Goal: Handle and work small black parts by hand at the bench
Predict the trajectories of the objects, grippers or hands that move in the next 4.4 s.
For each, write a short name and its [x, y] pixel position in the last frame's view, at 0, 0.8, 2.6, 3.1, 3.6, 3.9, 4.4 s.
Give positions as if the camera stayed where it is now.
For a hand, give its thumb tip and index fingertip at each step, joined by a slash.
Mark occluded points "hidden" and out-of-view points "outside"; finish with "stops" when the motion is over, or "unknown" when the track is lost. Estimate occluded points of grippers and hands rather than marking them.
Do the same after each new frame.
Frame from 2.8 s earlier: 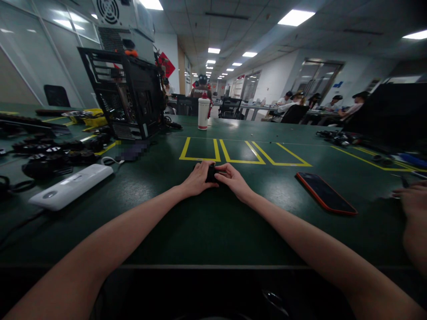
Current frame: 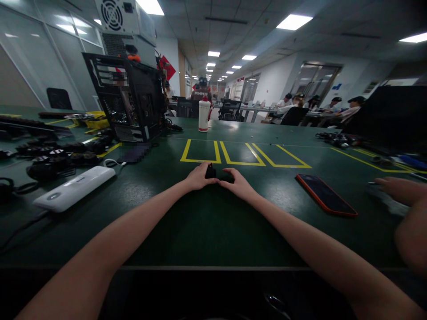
black computer mouse: [210, 172] [226, 257] [73, 217] [208, 169] [212, 174] stops
small black mouse part: [226, 177] [251, 257] [274, 211] [218, 171] [220, 175] stops
left hand: [218, 181]/[213, 165] [231, 284]/[247, 235] [94, 209]/[94, 197] [211, 175]/[212, 160] [218, 185]/[218, 161] [218, 185]/[219, 163] [217, 185]/[218, 166]
right hand: [221, 182]/[223, 171] [246, 268]/[235, 234] [269, 213]/[263, 204] [218, 169]/[214, 166] [217, 178]/[215, 167] [218, 178]/[216, 168] [217, 181]/[216, 170]

